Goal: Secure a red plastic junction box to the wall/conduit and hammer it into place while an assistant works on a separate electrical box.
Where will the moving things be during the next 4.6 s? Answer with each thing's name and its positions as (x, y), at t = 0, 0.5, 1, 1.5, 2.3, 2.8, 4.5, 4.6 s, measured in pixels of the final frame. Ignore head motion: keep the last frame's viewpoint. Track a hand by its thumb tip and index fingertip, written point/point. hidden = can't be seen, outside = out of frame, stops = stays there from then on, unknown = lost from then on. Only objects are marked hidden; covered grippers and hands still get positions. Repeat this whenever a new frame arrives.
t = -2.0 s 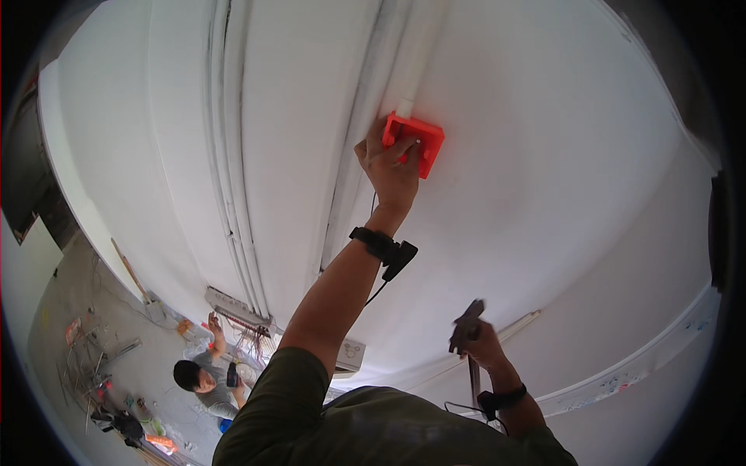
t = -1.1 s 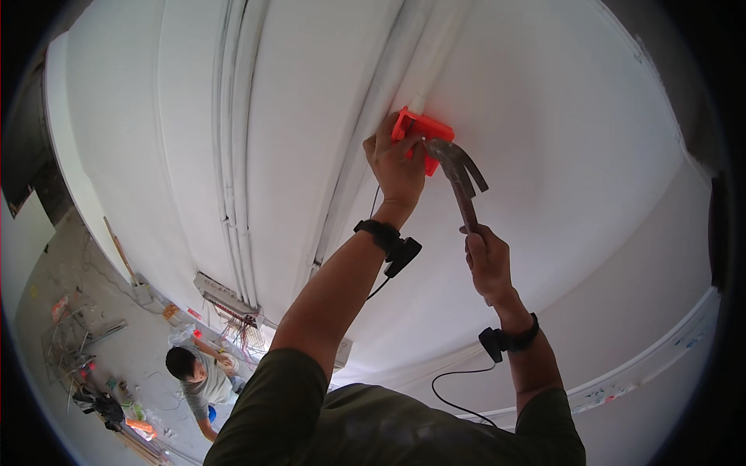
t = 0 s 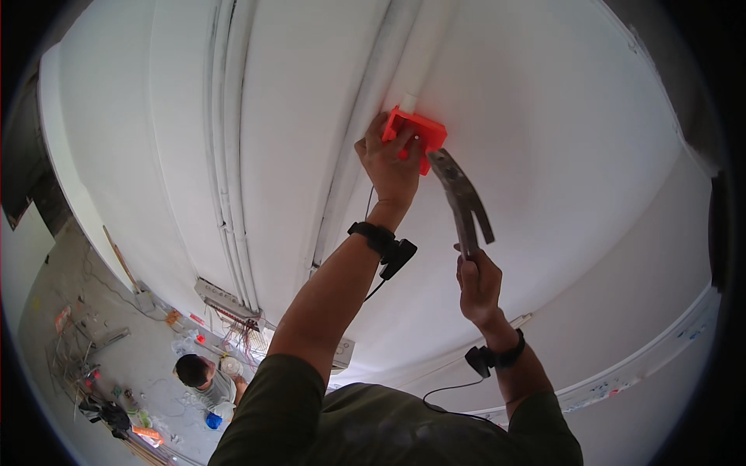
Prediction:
claw hammer: (463, 212) (457, 205) (443, 202) (413, 211) (409, 212) (379, 336) (381, 356) (376, 318)
left hand: (416, 143)/(414, 136) (416, 143)/(417, 138) (427, 171)/(388, 125) (424, 174)/(403, 139) (396, 161)/(379, 129) (388, 169)/(376, 126) (395, 164)/(386, 122) (396, 164)/(387, 121)
right hand: (463, 260)/(459, 249) (465, 248)/(460, 239) (451, 240)/(449, 236) (428, 248)/(430, 235) (421, 242)/(428, 240) (402, 292)/(407, 287) (388, 272)/(394, 277) (395, 253)/(400, 261)

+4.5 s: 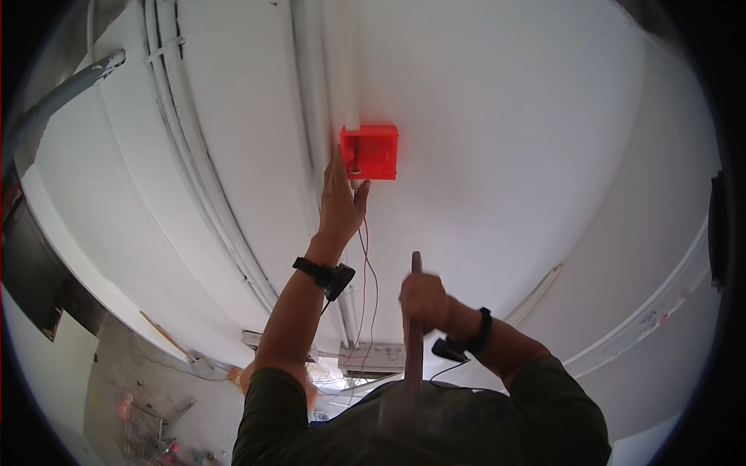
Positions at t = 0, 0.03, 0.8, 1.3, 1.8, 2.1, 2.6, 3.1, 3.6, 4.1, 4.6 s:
claw hammer: (413, 355) (398, 321) (373, 261) (398, 345) (390, 280) (355, 312) (356, 265) (443, 332) (469, 337) hidden hidden
left hand: (365, 176)/(341, 143) (367, 175)/(342, 141) (362, 184)/(335, 146) (359, 186)/(338, 148) (356, 182)/(338, 148) (358, 185)/(341, 149) (368, 188)/(333, 144) (393, 168)/(336, 139) (389, 186)/(334, 156) (370, 183)/(355, 168) (363, 222)/(363, 208)
right hand: (395, 276)/(403, 278) (396, 257)/(404, 262) (370, 275)/(372, 277) (370, 274)/(374, 278) (373, 260)/(376, 265) (363, 283)/(367, 281) (367, 286)/(373, 286) (449, 353)/(455, 357) (469, 356)/(470, 369) (482, 399)/(493, 404) (508, 445)/(519, 448)

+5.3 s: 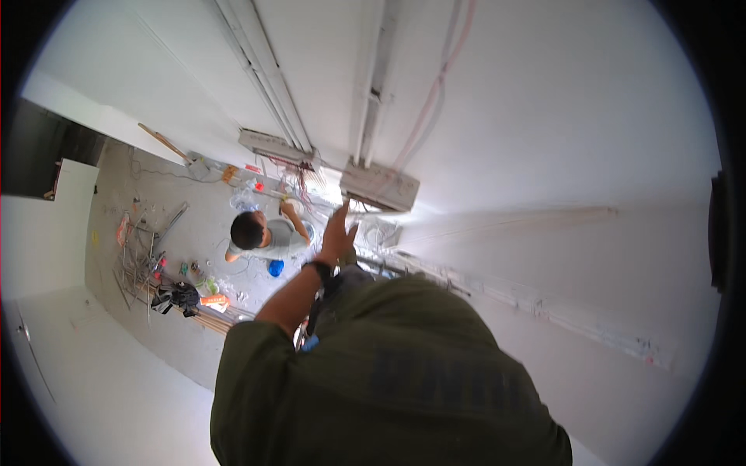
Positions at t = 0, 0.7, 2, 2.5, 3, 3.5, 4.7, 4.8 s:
claw hammer: hidden (481, 286) hidden (452, 331) (448, 302) hidden (408, 179) (397, 168)
left hand: (357, 227)/(350, 204) (348, 311)/(345, 306) (359, 335)/(357, 336) (348, 350)/(350, 361) (351, 320)/(348, 327) (351, 317)/(350, 324) (378, 229)/(379, 229) (376, 199)/(382, 203)
right hand: (468, 345)/(476, 351) (477, 300)/(481, 306) unknown

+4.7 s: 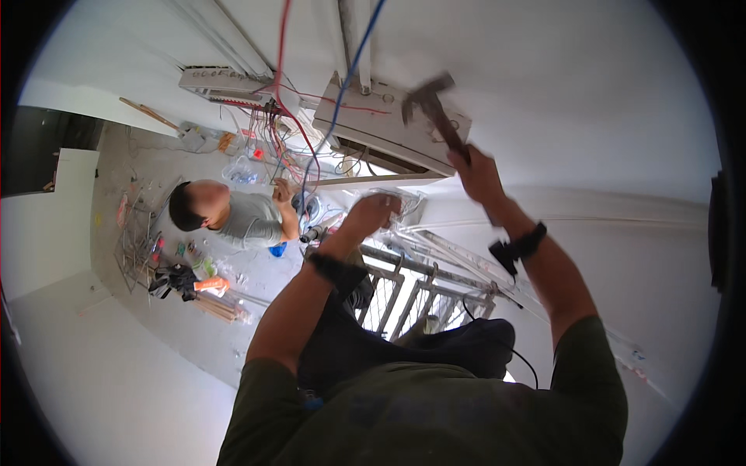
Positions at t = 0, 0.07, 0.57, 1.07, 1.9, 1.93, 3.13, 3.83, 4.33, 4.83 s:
claw hammer: (443, 122) (422, 99) (411, 84) (407, 85) (407, 87) (405, 84) (431, 86) (428, 95) (432, 102) (443, 100)
white electrical cabinet door: (373, 182) (373, 182) (373, 182) (373, 182) (373, 182) (373, 182) (373, 182) (397, 225) (441, 234) (441, 234)
left hand: (387, 211)/(389, 211) (385, 157)/(396, 165) (389, 121)/(382, 120) (363, 103)/(373, 96) (362, 103)/(374, 96) (362, 104)/(373, 96) (390, 151)/(389, 144) (328, 218)/(327, 221) (396, 125)/(392, 111) unknown
right hand: (447, 159)/(455, 160) (431, 125)/(439, 120) (424, 107)/(436, 103) (418, 102)/(435, 110) (420, 108)/(436, 106) (419, 106)/(434, 105) (448, 112)/(458, 108) (436, 112)/(450, 106) (438, 120)/(452, 114) (442, 117)/(455, 112)

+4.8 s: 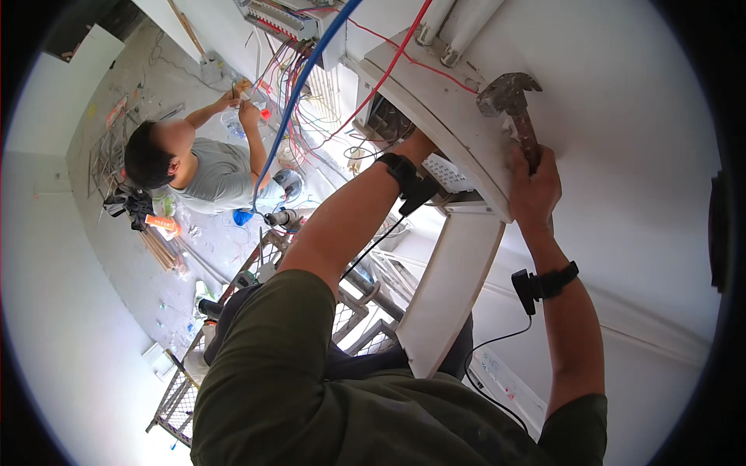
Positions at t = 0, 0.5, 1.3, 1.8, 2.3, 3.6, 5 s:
claw hammer: (523, 128) (525, 125) (536, 131) (527, 126) (521, 128) (518, 127) (476, 260)
right hand: (515, 148)/(529, 150) (520, 150)/(531, 150) (526, 150)/(538, 150) (518, 143)/(531, 142) (516, 150)/(530, 151) (515, 150)/(530, 150) (480, 285)/(499, 267)

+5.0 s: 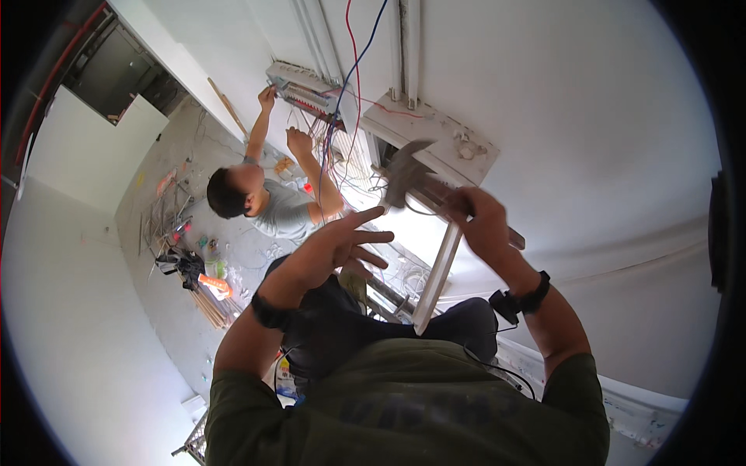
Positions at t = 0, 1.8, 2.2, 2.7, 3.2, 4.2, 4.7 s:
left hand: (358, 221)/(379, 215) (247, 412)/(239, 408) (224, 249)/(224, 244) (318, 218)/(318, 210) (317, 244)/(315, 235) (542, 303)/(556, 272) (634, 177)/(628, 172)
right hand: (442, 211)/(452, 198) (492, 196)/(496, 192) (506, 312)/(509, 308) (497, 352)/(498, 357) (530, 383)/(525, 383) unknown

